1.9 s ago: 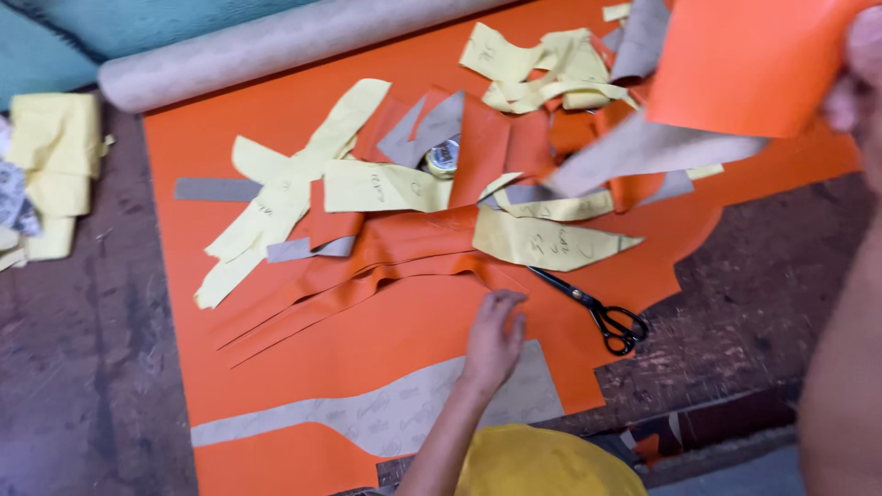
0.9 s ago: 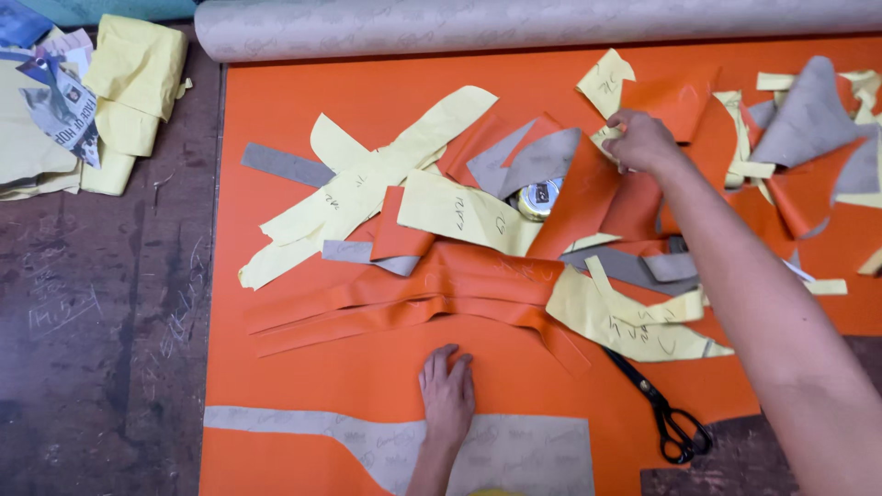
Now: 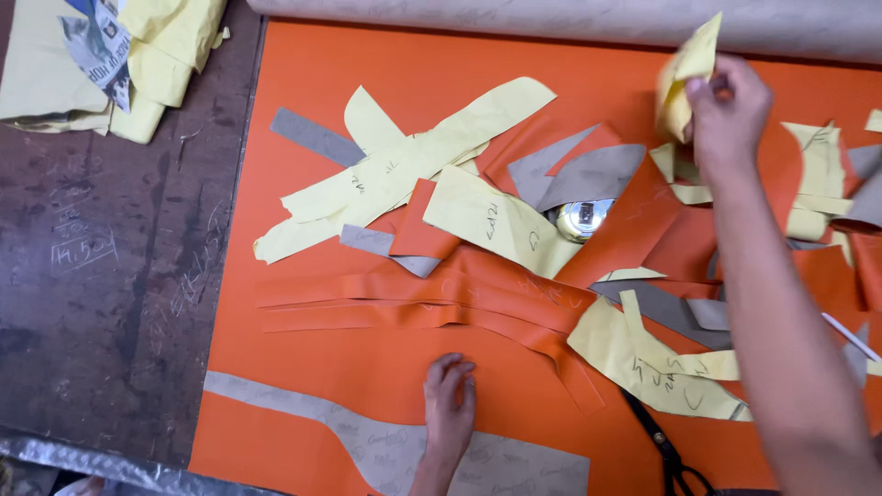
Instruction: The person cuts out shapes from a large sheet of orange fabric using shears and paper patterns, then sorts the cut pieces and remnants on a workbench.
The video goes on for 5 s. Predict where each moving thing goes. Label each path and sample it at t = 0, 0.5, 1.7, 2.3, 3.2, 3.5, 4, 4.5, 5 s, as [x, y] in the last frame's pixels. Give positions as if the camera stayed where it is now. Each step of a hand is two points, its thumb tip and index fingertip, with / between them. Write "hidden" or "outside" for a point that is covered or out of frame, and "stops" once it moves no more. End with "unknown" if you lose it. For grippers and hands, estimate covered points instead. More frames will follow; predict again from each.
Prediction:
curved yellow paper pattern marked SK: [689, 76] [533, 411] [263, 445] [229, 440] [481, 325] [487, 309] stops
tapered yellow paper pattern marked C: [648, 369] [648, 369] [648, 369] [648, 369] [648, 369] [611, 383] [536, 430] [281, 444] [254, 425]
left hand: [473, 383]/[475, 368] [517, 431]/[478, 368] [188, 429]/[152, 414] [255, 442]/[220, 426] [451, 347]/[428, 318] [549, 367]/[522, 329] [448, 420]/[427, 384] [219, 437]/[200, 424] [201, 424]/[185, 417]
right hand: [688, 92]/[690, 78] outside/[561, 446] [356, 469]/[367, 472] [376, 472]/[381, 467] [608, 465]/[633, 441] [690, 433]/[736, 425] [651, 476]/[662, 468] [377, 472]/[383, 466] [334, 446]/[343, 440]

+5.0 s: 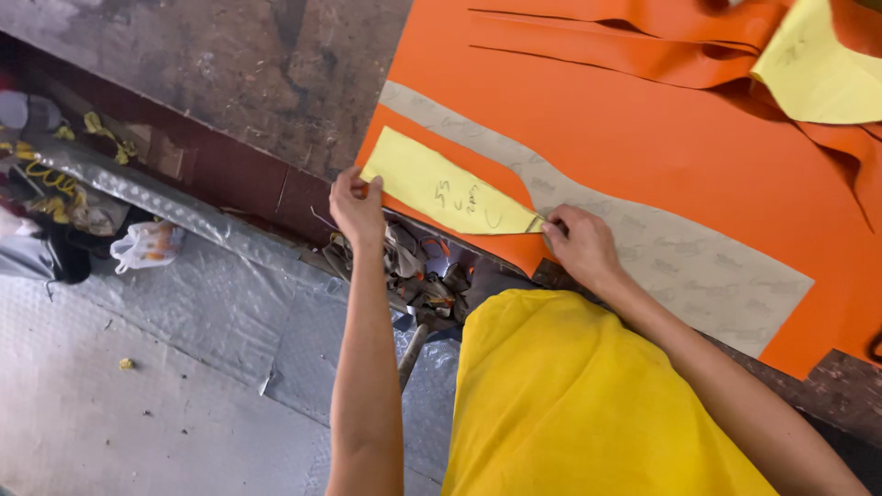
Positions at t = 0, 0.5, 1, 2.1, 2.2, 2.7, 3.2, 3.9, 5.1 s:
tapered yellow paper pattern marked C: [448, 190] [443, 193] [444, 192] [585, 98] [626, 48] hidden hidden hidden outside
long grey-backed fabric piece with narrow tail: [613, 231] [613, 231] [613, 231] [613, 231] [613, 231] [628, 260] [626, 241] [636, 241] [641, 257]
left hand: [377, 181]/[359, 170] [473, 213]/[420, 168] [471, 208]/[415, 169] [541, 77]/[530, 28] [587, 34]/outside [622, 242]/[624, 191] [615, 252]/[613, 194] [608, 256]/[608, 200] [558, 213]/[569, 181]
right hand: [545, 226]/[552, 223] [552, 234]/[552, 228] [579, 230]/[579, 226] [644, 280]/[645, 275] [654, 289]/[656, 283] [781, 328]/[827, 332] [781, 310]/[804, 308] [800, 320]/[825, 311] [804, 338]/[827, 335]

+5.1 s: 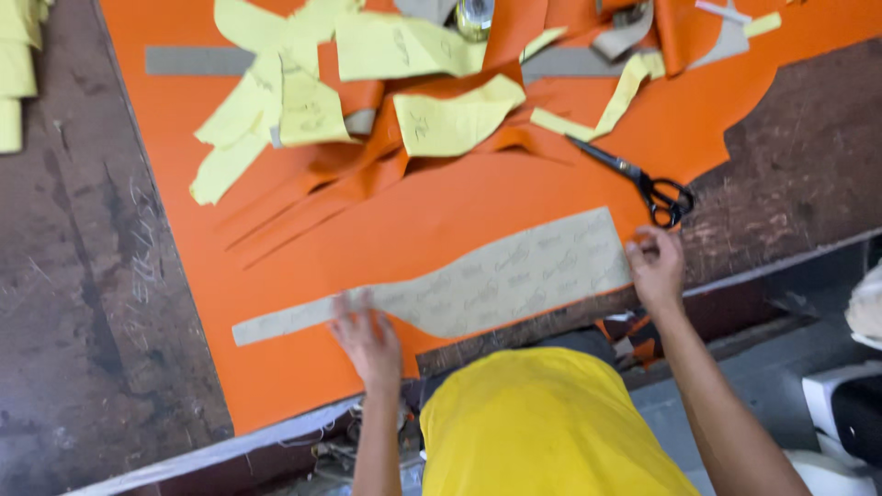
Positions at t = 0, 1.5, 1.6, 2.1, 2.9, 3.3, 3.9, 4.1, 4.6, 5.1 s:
long grey-backed fabric piece with narrow tail: [462, 293] [482, 266] stops
curved orange fabric piece with grey back: [515, 34] [598, 81] [552, 127] [376, 294] [359, 323] [370, 319] [375, 335] [364, 331] [445, 277] outside
left hand: [381, 314]/[365, 291] [652, 194]/[547, 148] [579, 202]/[507, 166] [300, 357]/[301, 330] [342, 360]/[290, 366] [325, 363]/[273, 360] [339, 347]/[304, 342] [334, 348]/[311, 342] [444, 268]/[429, 248] [484, 218]/[471, 195]
right hand: [628, 244]/[638, 230] [600, 99]/[610, 68] [563, 148]/[555, 115] [438, 248]/[428, 221] [414, 303]/[410, 275] [459, 288]/[469, 286] [463, 298]/[456, 284] [451, 298]/[441, 285] [465, 272]/[448, 245] outside

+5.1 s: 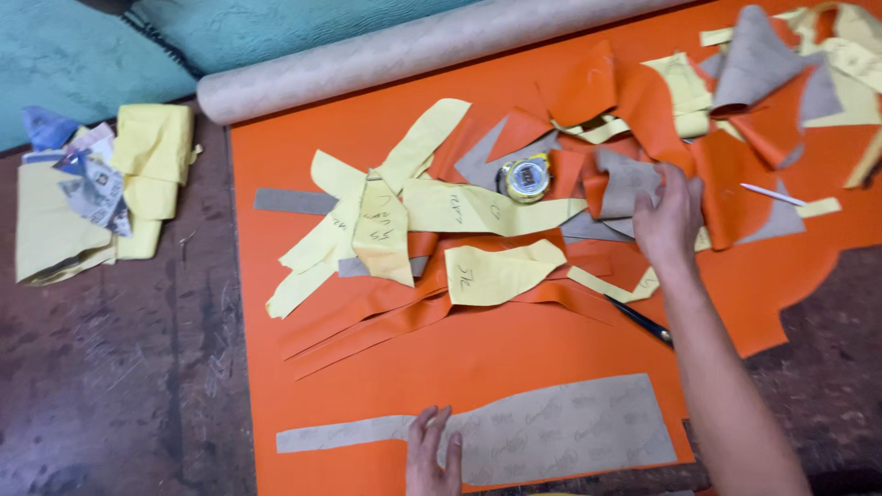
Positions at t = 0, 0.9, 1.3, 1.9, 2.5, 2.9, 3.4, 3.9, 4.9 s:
long grey-backed fabric piece with narrow tail: [496, 434] [496, 434] [496, 434] [496, 434] [496, 434] [496, 434] [480, 448] [461, 454] [455, 437]
tapered orange fabric piece with grey back: [499, 147] [542, 55] [415, 337] [334, 480] [328, 476] [323, 478] [322, 483] [330, 481] [330, 481]
left hand: [455, 434]/[447, 406] [460, 422]/[456, 397] [396, 419]/[420, 379] outside/[237, 479] outside outside outside [281, 467]/[265, 447] [278, 433]/[273, 427]
right hand: [635, 195]/[649, 166] [557, 45]/[559, 62] [418, 338]/[419, 350] [416, 486]/[413, 469] [391, 473]/[388, 453] [389, 474]/[391, 458] [446, 428]/[444, 408] [498, 417]/[499, 398] [623, 396]/[634, 382]

